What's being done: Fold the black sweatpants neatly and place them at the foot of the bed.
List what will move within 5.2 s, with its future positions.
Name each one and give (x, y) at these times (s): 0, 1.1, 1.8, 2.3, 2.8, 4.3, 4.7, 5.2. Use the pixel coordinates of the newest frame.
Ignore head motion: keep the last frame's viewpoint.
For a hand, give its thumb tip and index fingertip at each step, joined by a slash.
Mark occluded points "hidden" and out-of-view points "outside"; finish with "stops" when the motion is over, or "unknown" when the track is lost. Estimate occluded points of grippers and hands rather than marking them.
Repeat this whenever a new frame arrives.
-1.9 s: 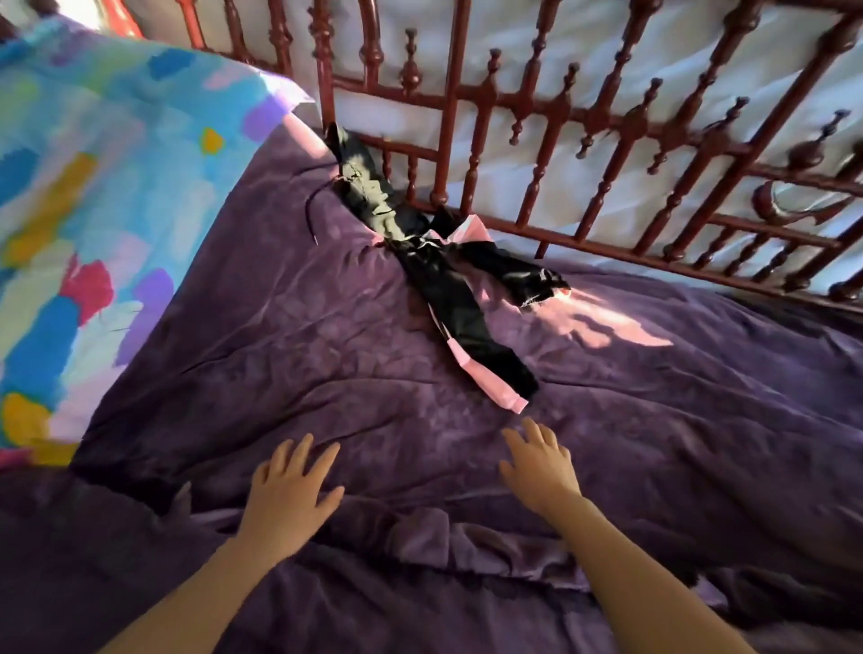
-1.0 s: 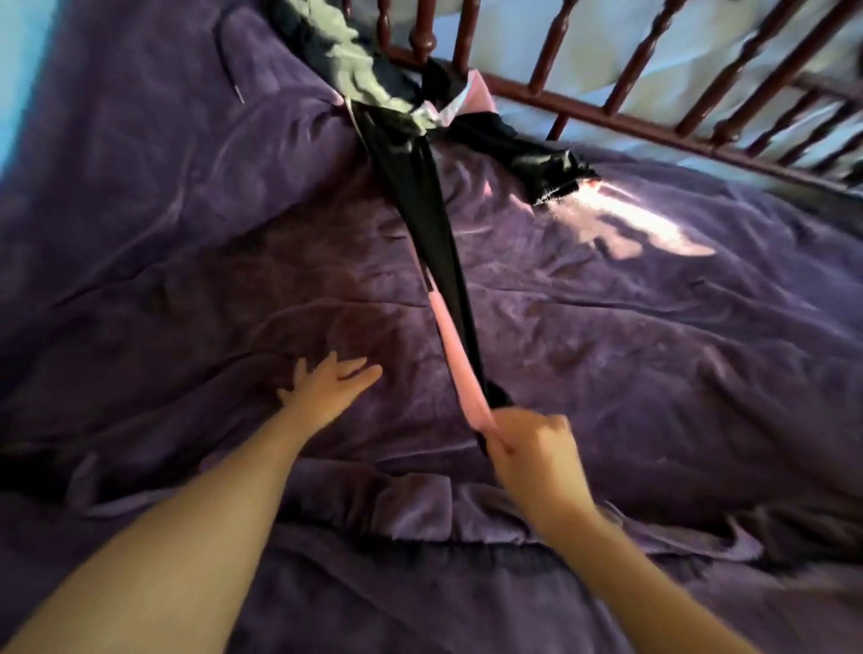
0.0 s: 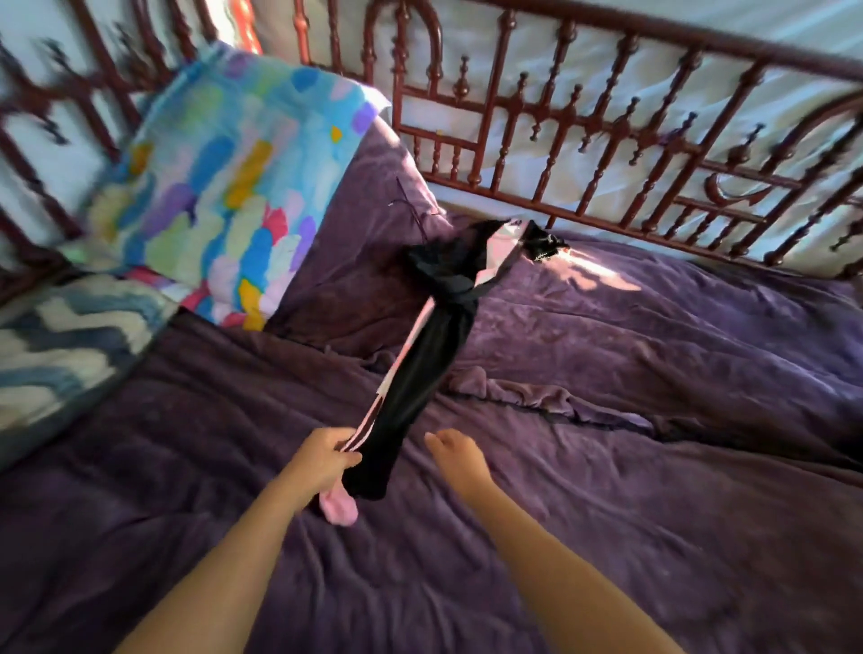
black sweatpants with pink side stripes: (442, 324) (349, 395) (391, 389) (342, 324) (415, 327) (150, 348) (177, 353) (185, 363)
left hand: (355, 458)/(367, 453) (255, 401)/(256, 419) (313, 364)/(322, 367) (344, 301)/(323, 285) (339, 265)/(323, 262) unknown
right hand: (424, 435)/(427, 450) (370, 368)/(397, 355) (385, 358)/(395, 324) (398, 287)/(382, 269) (524, 168)/(521, 117) (140, 338)/(48, 306) (229, 350)/(162, 283) (186, 376)/(201, 369)

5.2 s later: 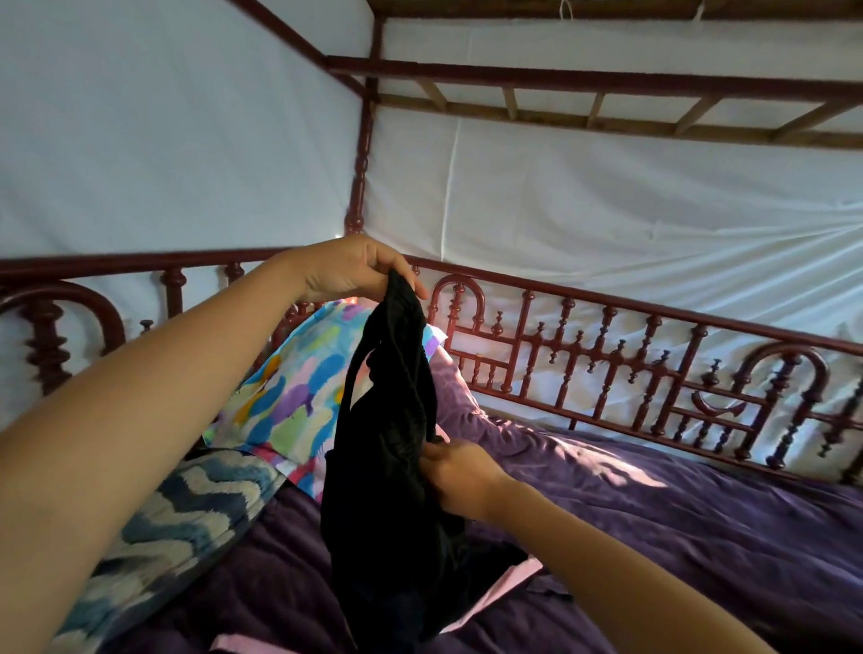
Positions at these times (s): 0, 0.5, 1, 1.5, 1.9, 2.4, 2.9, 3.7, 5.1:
black sweatpants with pink side stripes: (388, 499) (446, 482) (542, 403) (687, 290) (648, 465) (615, 588) (582, 550) (522, 632) outside
left hand: (398, 298)/(422, 300) (323, 326)/(339, 329) (451, 236)/(435, 228) (530, 33)/outside (501, 217)/(528, 206) (515, 439)/(509, 425) (519, 352)/(494, 340) outside outside
right hand: (435, 491)/(433, 491) (590, 416)/(592, 414) (773, 258)/(788, 261) outside outside (785, 407)/(828, 433) (692, 404)/(705, 388) outside outside

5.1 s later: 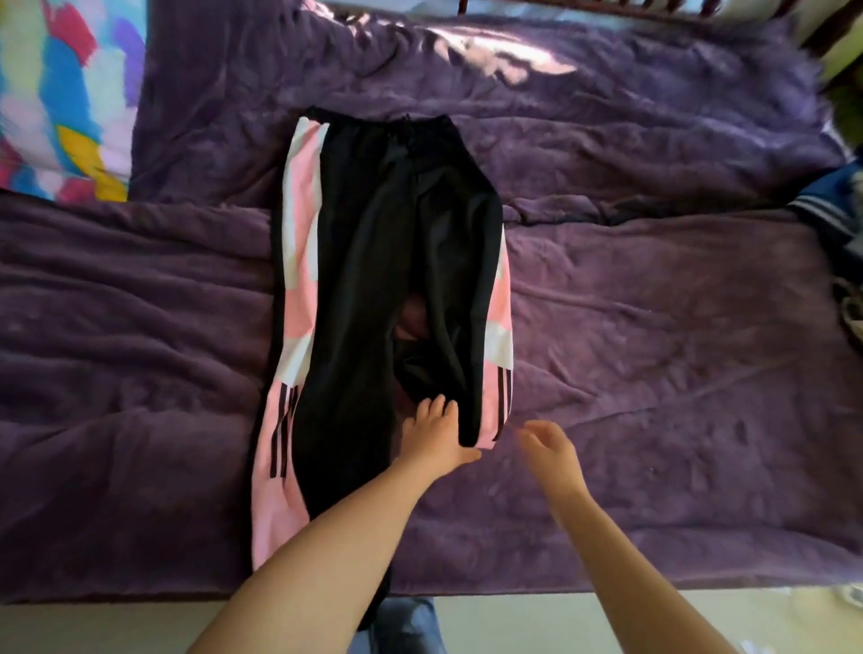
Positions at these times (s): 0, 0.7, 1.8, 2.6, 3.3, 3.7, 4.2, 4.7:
black sweatpants with pink side stripes: (378, 310) (404, 362) (397, 369) (354, 362) (352, 264) (381, 258) (379, 294) (369, 348)
left hand: (476, 450)/(452, 402) (467, 479)/(436, 469) (417, 571)/(435, 570) (285, 591)/(258, 613) (338, 252)/(333, 262) (414, 219)/(405, 217) (309, 192)/(303, 196) (323, 328)/(315, 331)
right hand: (522, 433)/(517, 428) (535, 500)/(525, 511) (453, 573)/(428, 532) (323, 488)/(337, 501) (428, 209)/(419, 203) (442, 178)/(458, 192) (308, 100)/(311, 106) (380, 275)/(403, 276)

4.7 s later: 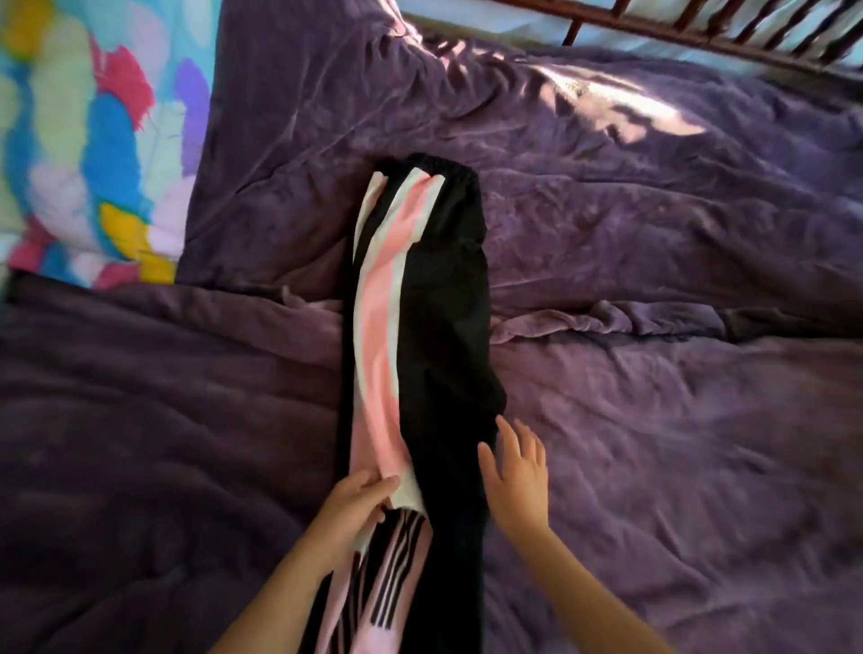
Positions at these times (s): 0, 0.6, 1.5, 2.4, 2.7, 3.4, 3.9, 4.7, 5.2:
black sweatpants with pink side stripes: (421, 391) (421, 391) (397, 402) (414, 337) (421, 337) (399, 442) (423, 314) (411, 350) (460, 336)
left hand: (396, 485)/(390, 499) outside outside (328, 539)/(289, 516) (325, 560)/(319, 571) outside (257, 319)/(310, 356) (332, 497)/(362, 453) (444, 505)/(469, 480)
right hand: (479, 438)/(496, 419) outside/(470, 636) outside (446, 539)/(478, 512) (458, 560)/(467, 554) outside (550, 324)/(545, 317) (462, 468)/(445, 454) (609, 540)/(602, 502)

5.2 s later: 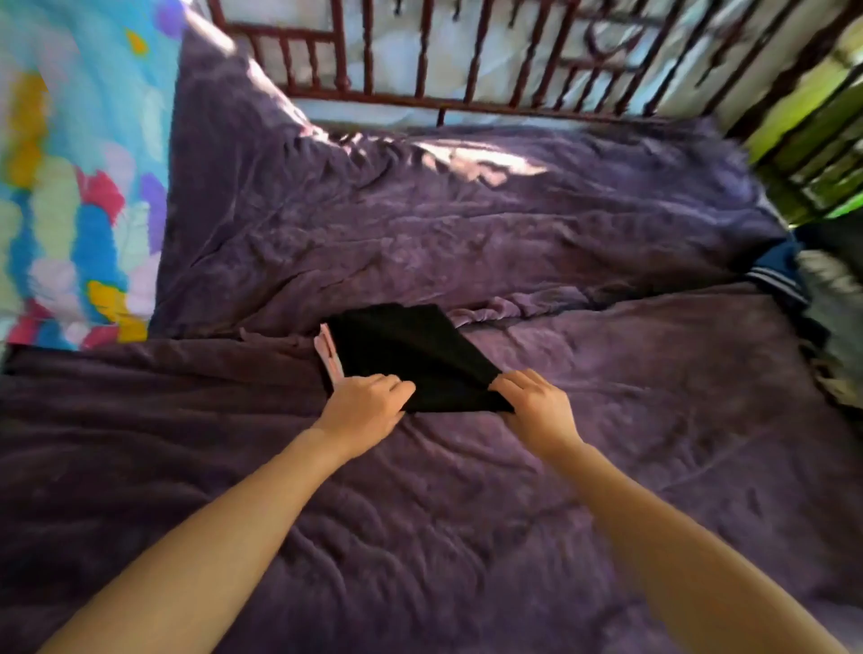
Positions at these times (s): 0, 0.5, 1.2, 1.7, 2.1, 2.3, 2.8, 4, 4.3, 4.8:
black sweatpants with pink side stripes: (409, 357) outside outside outside outside outside outside (835, 480) (777, 423) (703, 413)
left hand: (384, 431)/(396, 403) outside outside outside outside outside outside outside (811, 379)/(793, 365) (743, 528)/(722, 450)
right hand: (505, 432)/(490, 402) outside outside outside outside outside outside outside outside/(855, 340) (790, 518)/(747, 456)

